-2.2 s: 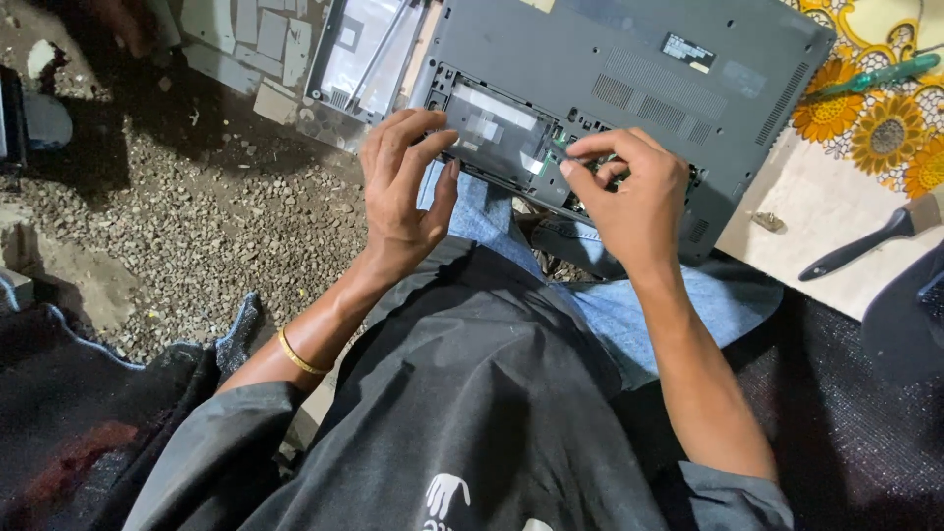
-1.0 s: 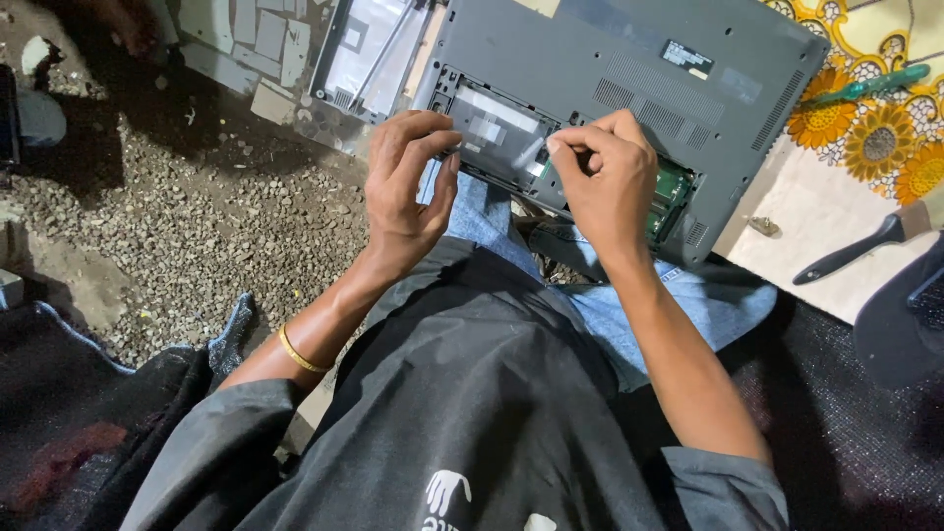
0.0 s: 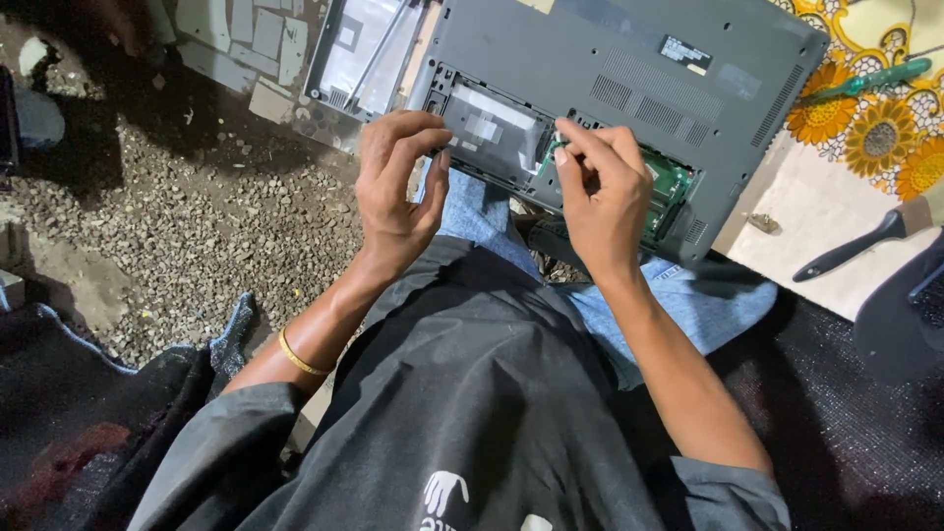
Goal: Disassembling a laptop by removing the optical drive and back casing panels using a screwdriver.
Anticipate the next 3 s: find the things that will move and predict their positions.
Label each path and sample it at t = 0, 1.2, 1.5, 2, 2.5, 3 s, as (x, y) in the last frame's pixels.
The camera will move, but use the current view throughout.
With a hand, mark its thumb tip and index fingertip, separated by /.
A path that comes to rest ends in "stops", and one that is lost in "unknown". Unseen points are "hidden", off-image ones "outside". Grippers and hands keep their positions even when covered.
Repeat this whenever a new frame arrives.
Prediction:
dark grey laptop: (619, 97) (613, 98) (616, 101) (601, 107) stops
left hand: (444, 149)/(454, 132) (427, 170)/(436, 157) (430, 172)/(439, 153) (431, 148)/(423, 117) (410, 38)/(391, 28) (398, 46)/(388, 29)
right hand: (571, 150)/(556, 129) (523, 189)/(531, 177) (523, 188)/(533, 177) (677, 259)/(673, 258) (566, 524)/(514, 443) (566, 452)/(584, 471)

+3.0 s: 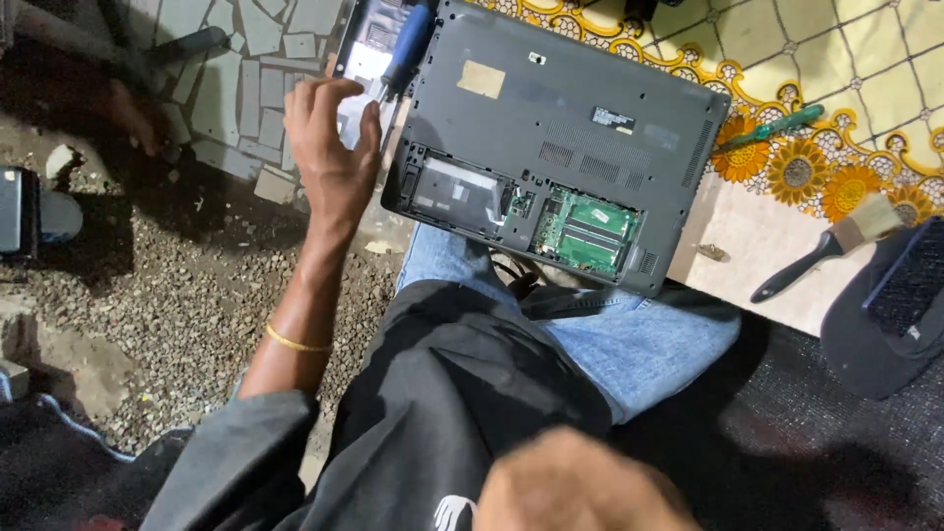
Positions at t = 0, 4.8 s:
black-handled paintbrush: (829, 246) (821, 153)
right hand: (550, 463)/(571, 483) (800, 183)/(810, 181)

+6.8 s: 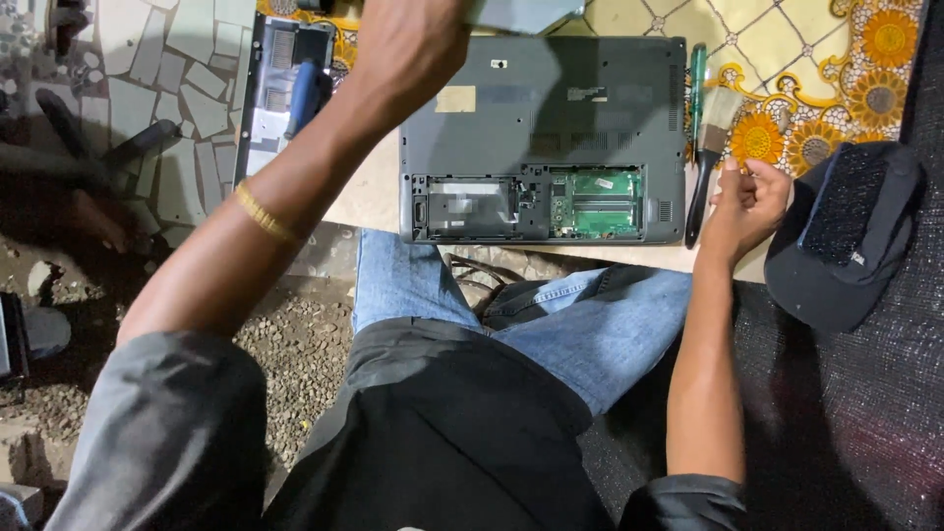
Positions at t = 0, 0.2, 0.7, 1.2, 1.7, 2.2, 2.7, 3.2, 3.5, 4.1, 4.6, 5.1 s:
silver optical drive: hidden (506, 44) (496, 210) (419, 167) (351, 134) (329, 98) (334, 97) (321, 91) (321, 91) (310, 91) (358, 183) (397, 195)
right hand: (731, 163)/(751, 163) (735, 162)/(752, 161) (609, 207)/(619, 134) (442, 229)/(462, 202) (665, 226)/(665, 218) (654, 207)/(681, 191) (629, 207)/(660, 187) (632, 206)/(662, 186) (634, 205)/(662, 186) (636, 203)/(664, 185) (633, 193)/(656, 184) (460, 215)/(470, 177)

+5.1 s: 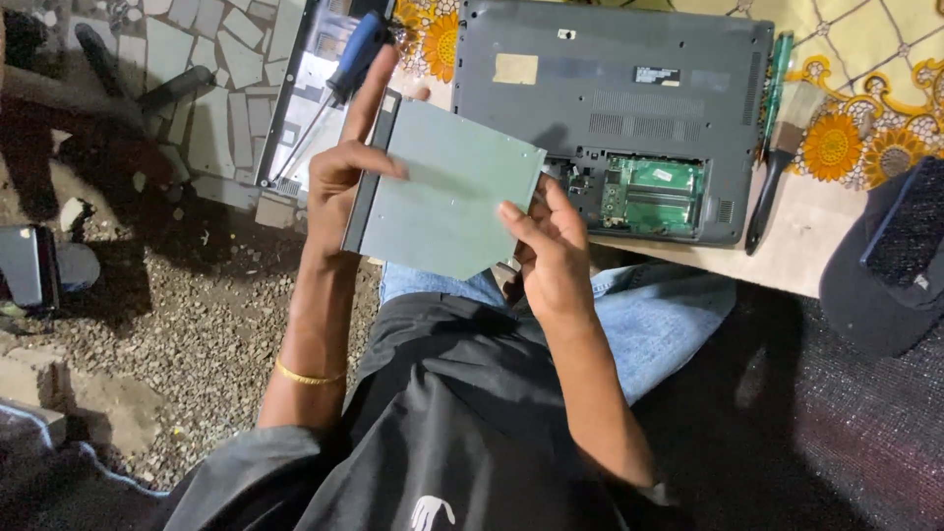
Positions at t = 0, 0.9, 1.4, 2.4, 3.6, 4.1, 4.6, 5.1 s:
silver optical drive: (445, 187) (417, 142) (383, 74) (400, 124) (397, 79) (399, 85) (417, 86) (434, 86)
left hand: (402, 166)/(396, 165) (361, 152)/(368, 130) (349, 135)/(323, 91) (347, 144)/(323, 107) (348, 97)/(323, 53) (355, 102)/(332, 58) (389, 101)/(371, 66) (411, 106)/(414, 83)
right hand: (507, 211)/(519, 171) (551, 200)/(551, 156) (618, 214)/(612, 186) (476, 175)/(469, 146) (739, 202)/(749, 192) (724, 201)/(747, 189) stops

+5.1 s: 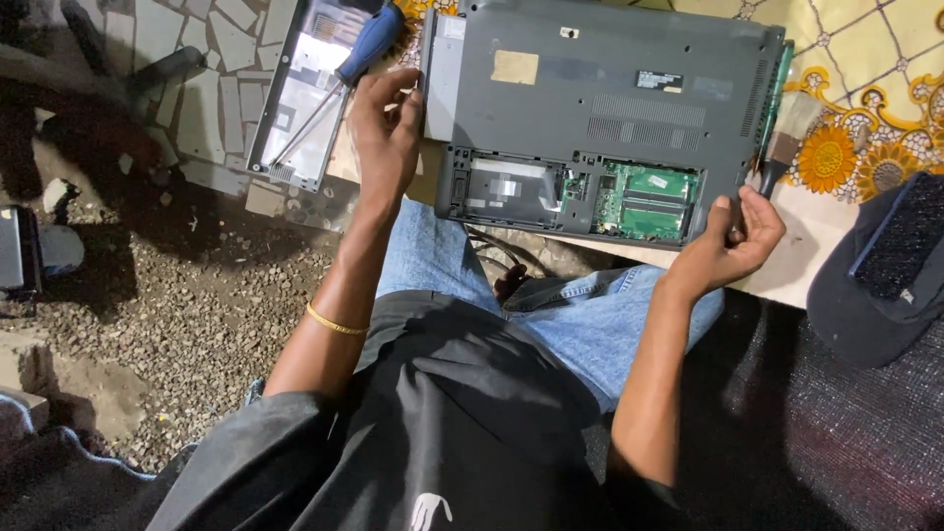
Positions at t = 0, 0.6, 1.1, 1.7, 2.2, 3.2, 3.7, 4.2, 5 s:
grey laptop access panel: (310, 86) (310, 86) (310, 86) (310, 86) (310, 86) (310, 86) (310, 86) (333, 86) (608, 188)
blue-handled screwdriver: (354, 65) (354, 65) (354, 65) (354, 65) (354, 65) (363, 66) (436, 66) stops
left hand: (417, 96)/(420, 73) (441, 103)/(438, 75) (446, 99)/(447, 76) (448, 102)/(447, 94) (458, 108)/(454, 95) (365, 82)/(353, 66) (391, 90)/(368, 58) (287, 140)/(277, 147) (463, 205)/(492, 188)
right hand: (724, 207)/(747, 194) (721, 208)/(753, 184) (722, 207)/(749, 177) (725, 208)/(752, 179) (727, 209)/(754, 181) (724, 211)/(750, 184) (720, 208)/(743, 183) (722, 209)/(744, 182) (770, 234)/(760, 193)

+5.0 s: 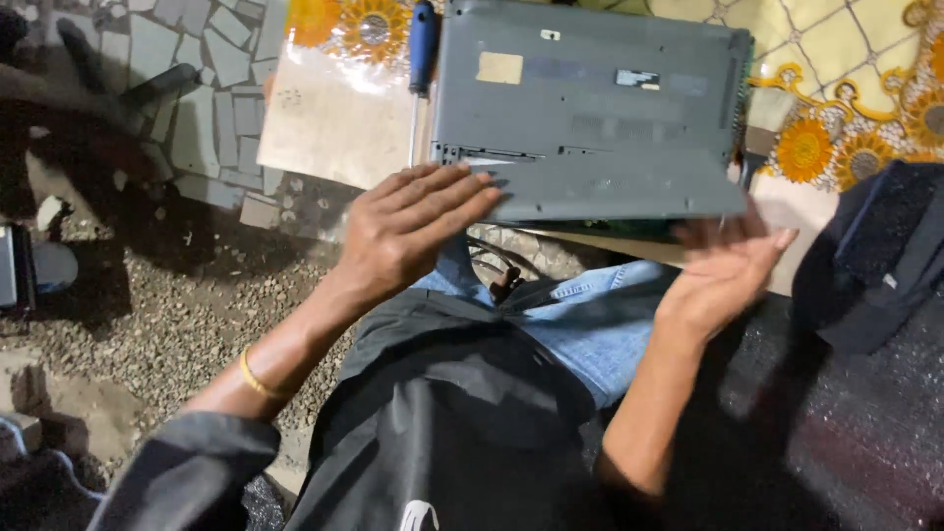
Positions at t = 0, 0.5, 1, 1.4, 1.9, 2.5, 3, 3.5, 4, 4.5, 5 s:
grey laptop access panel: (597, 187) (583, 197) (578, 187) (586, 184) (583, 182) (599, 160) (592, 174) (595, 166) (604, 192) (604, 187) (595, 182)
left hand: (459, 209)/(486, 191) (502, 232)/(537, 222) (496, 214)/(533, 202) (502, 219)/(533, 200) (510, 222)/(530, 196) (467, 161)/(445, 99) (457, 181)/(455, 122) (462, 168)/(460, 112) (466, 146)/(456, 160) (456, 113)/(442, 194) (481, 218)/(472, 131)
right hand: (763, 232)/(753, 192) (689, 219)/(708, 195) (681, 225)/(705, 199) (673, 220)/(703, 185) (670, 224)/(707, 191) (714, 200)/(727, 177) (690, 207)/(703, 192) (690, 197)/(702, 183) (726, 184)/(725, 214) (734, 174)/(737, 216) (716, 192)/(711, 204)

